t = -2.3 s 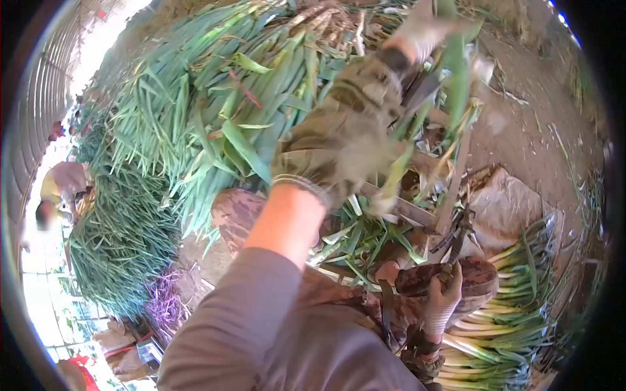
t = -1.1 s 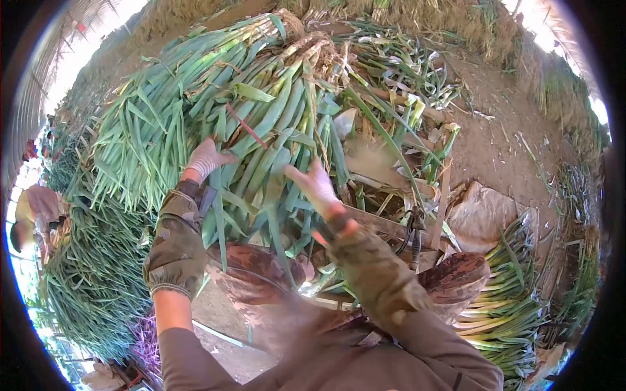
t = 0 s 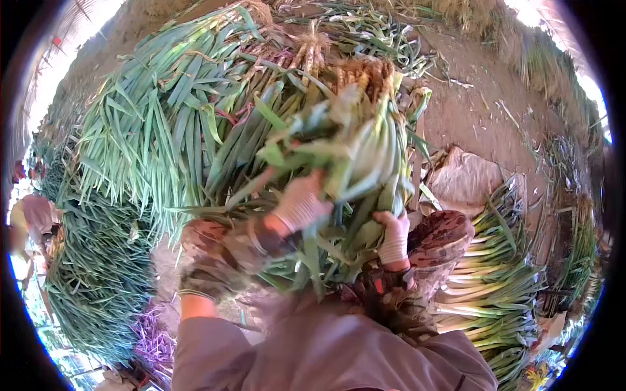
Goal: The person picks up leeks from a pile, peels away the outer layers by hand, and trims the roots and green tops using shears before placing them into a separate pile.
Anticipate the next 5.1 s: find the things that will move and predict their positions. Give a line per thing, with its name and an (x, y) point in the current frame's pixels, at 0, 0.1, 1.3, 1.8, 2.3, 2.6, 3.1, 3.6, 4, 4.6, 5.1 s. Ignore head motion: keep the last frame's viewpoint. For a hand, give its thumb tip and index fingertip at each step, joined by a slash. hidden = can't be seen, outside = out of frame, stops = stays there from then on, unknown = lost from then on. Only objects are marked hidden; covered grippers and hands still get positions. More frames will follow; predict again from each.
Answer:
metal air peeling gun with hose: hidden hidden (411, 213) (384, 214) (346, 205) (313, 210) (272, 201) (316, 190) (289, 175) (307, 179) (321, 204)
bunch of unpeeled leeks: (357, 152) (331, 139) (304, 145) (296, 142) stops
left hand: (331, 205)/(319, 174) (280, 166)/(272, 134) (229, 173)/(214, 151) (297, 221)/(291, 191) (357, 209)/(354, 204) (321, 208)/(321, 211) (264, 188)/(267, 191) (328, 185)/(321, 188) (280, 152)/(282, 160) (302, 155)/(302, 164) (328, 194)/(326, 194)
right hand: (379, 213)/(385, 201) (380, 201)/(389, 185) (403, 213)/(420, 201) (389, 226)/(397, 215) (366, 233)/(369, 212) (341, 273)/(347, 231) (392, 296)/(375, 233) (320, 232)/(355, 180) (426, 202)/(418, 178) (451, 159)/(452, 136) (325, 251)/(330, 205)

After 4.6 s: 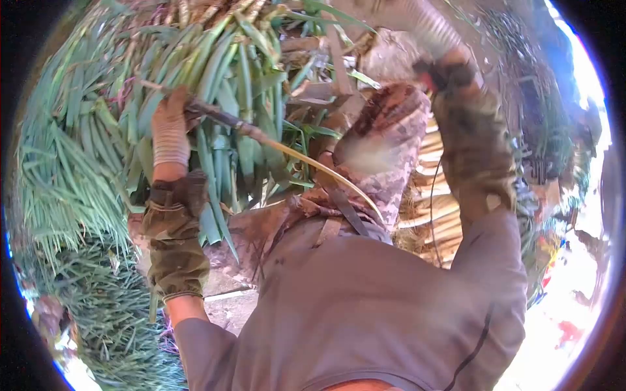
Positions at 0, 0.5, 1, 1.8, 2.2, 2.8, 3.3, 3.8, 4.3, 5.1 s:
metal air peeling gun with hose: (203, 109) (220, 124) (206, 115) (285, 152) (340, 115) (326, 113) (355, 100) (344, 136) (338, 127) (332, 75)
slender leek: hidden hidden (204, 49) (255, 57) (264, 48) (255, 53) (304, 63) (314, 63) stops
left hand: (183, 87)/(192, 97) (215, 108)/(218, 111) (181, 142)/(158, 130) (267, 167)/(248, 144) (264, 173)/(248, 146) (257, 79)/(238, 72) (315, 90)/(298, 91) (322, 89)/(311, 90) stops
right hand: (356, 13)/outside (252, 174)/(236, 122) (218, 153)/(227, 135) (303, 190)/(301, 159) (323, 143)/(328, 117) (317, 137)/(319, 106) (343, 123)/(360, 84) (348, 169)/(360, 127) (345, 159)/(354, 119) (335, 101)/(343, 70)

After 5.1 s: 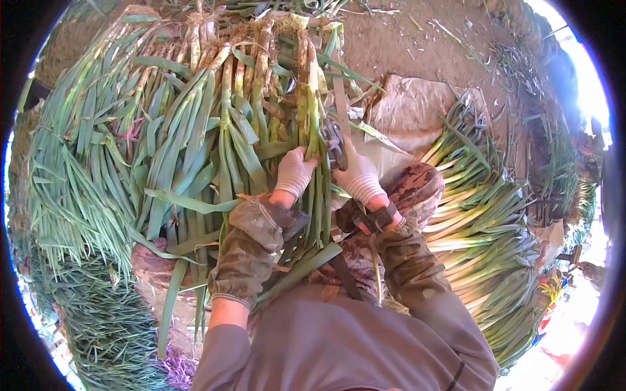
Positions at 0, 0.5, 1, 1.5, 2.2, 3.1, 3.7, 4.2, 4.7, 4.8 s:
metal air peeling gun with hose: (335, 142) (328, 96) (329, 80) (358, 185) (343, 193) (334, 166) (325, 109) (326, 86) (382, 207) (398, 198)
slender leek: (314, 132) (314, 129) (317, 129) (338, 142) (333, 138) stops
leek with green leaves: hidden hidden hidden (306, 134) (306, 134) (306, 132) (306, 123) (304, 115) (318, 134) (323, 135)
left hand: (319, 155)/(313, 155) (318, 159)/(314, 156) (323, 162)/(313, 157) (345, 182)/(333, 178) (309, 175)/(293, 168) (317, 169)/(298, 160) (316, 171)/(300, 155) (314, 161)/(300, 147) (334, 180)/(319, 167) (340, 192)/(326, 175)
right hand: (336, 169)/(346, 136) (331, 120)/(340, 95) (326, 103)/(333, 86) (352, 211)/(359, 188) (336, 221)/(347, 192) (340, 194)/(344, 171) (327, 132)/(339, 118) (329, 109)/(335, 103) (390, 242)/(387, 217) (391, 235)/(389, 207)

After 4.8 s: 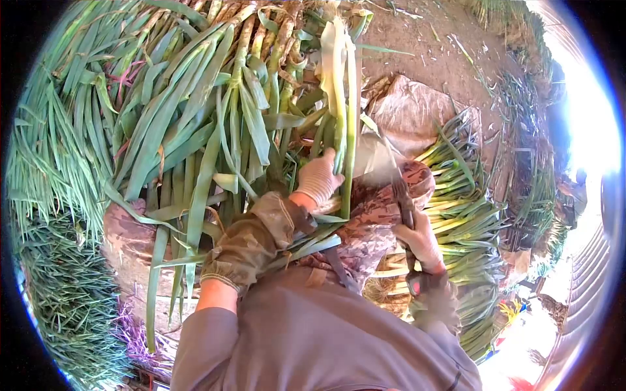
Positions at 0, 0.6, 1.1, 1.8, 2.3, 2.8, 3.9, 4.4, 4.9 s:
metal air peeling gun with hose: (402, 195) (325, 168) (356, 170) (335, 190) (326, 162) (322, 128) (318, 65) (334, 81) (359, 196)
leek with broad leaves: hidden (289, 97) (297, 92) (312, 120) (310, 110) (308, 103) (306, 88) (321, 95) (322, 112)
left hand: (341, 178)/(330, 158) (285, 141)/(279, 123) (297, 134)/(286, 117) (305, 148)/(305, 138) (300, 146)/(301, 136) (298, 144)/(302, 142) (298, 145)/(298, 141) (314, 161)/(305, 147) (320, 164)/(314, 149)
right hand: (390, 230)/(390, 202) (328, 202)/(331, 173) (349, 201)/(354, 175) (337, 223)/(344, 192) (327, 192)/(336, 164) (320, 159)/(335, 135) (316, 86)/(326, 80) (329, 104)/(340, 93) (355, 227)/(363, 193)

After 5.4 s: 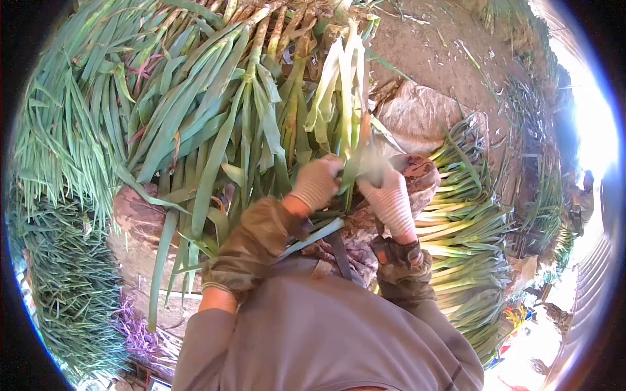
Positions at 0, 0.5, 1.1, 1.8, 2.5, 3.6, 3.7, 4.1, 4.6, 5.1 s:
metal air peeling gun with hose: (372, 161) (362, 237) (476, 174) (329, 196) (321, 181) (320, 125) (321, 111) (319, 78) (323, 47) (340, 165)
thick leek: (292, 103) (292, 103) (297, 105) (307, 111) (304, 106) (300, 104) (300, 101) (301, 96) (303, 97) (303, 110)
left hand: (341, 178)/(341, 171) (283, 136)/(280, 124) (292, 133)/(283, 121) (297, 125)/(300, 121) (297, 126)/(289, 116) (296, 125)/(292, 115) (296, 124)/(293, 114) (293, 124)/(291, 115) (291, 121)/(293, 125) (289, 117)/(292, 123)
right hand: (361, 183)/(371, 153) (363, 265)/(367, 238) (442, 192)/(456, 170) (331, 228)/(344, 194) (321, 214)/(336, 179) (320, 154)/(333, 134) (320, 137)/(332, 122) (319, 101)/(330, 91) (321, 65)/(331, 63) (343, 197)/(352, 165)

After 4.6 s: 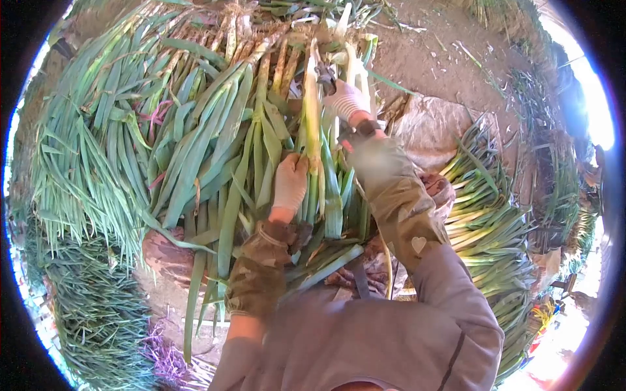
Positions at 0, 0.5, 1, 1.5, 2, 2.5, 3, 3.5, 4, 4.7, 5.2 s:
metal air peeling gun with hose: (326, 79) (354, 197) (354, 232) (357, 217) (334, 128) (359, 99) (377, 114) (377, 114) (377, 114) (377, 114) hidden
thick leek: (313, 135) (313, 145) (313, 147) (317, 147) (317, 137) (318, 138) (331, 131) (344, 150) (345, 143) (387, 158) (417, 155)
leek outer layer with leaves: hidden hidden hidden hidden hidden hidden hidden hidden (325, 116) (246, 32) (352, 18)
left hand: (304, 159)/(307, 162) (301, 154)/(306, 159) (302, 152)/(308, 157) (307, 154)/(309, 156) (314, 156)/(311, 157) (315, 157)/(313, 158) (320, 169)/(315, 165) (334, 143)/(307, 115) (351, 80)/(351, 47) outside outside
right hand: (326, 98)/(336, 94) (360, 229)/(367, 196) (358, 265)/(368, 229) (364, 251)/(371, 219) (337, 156)/(345, 139) (349, 117)/(372, 102) (333, 101)/(325, 104) (353, 113)/(344, 110) (342, 154)/(326, 153) (391, 161)/(366, 173) (428, 164)/(396, 173)

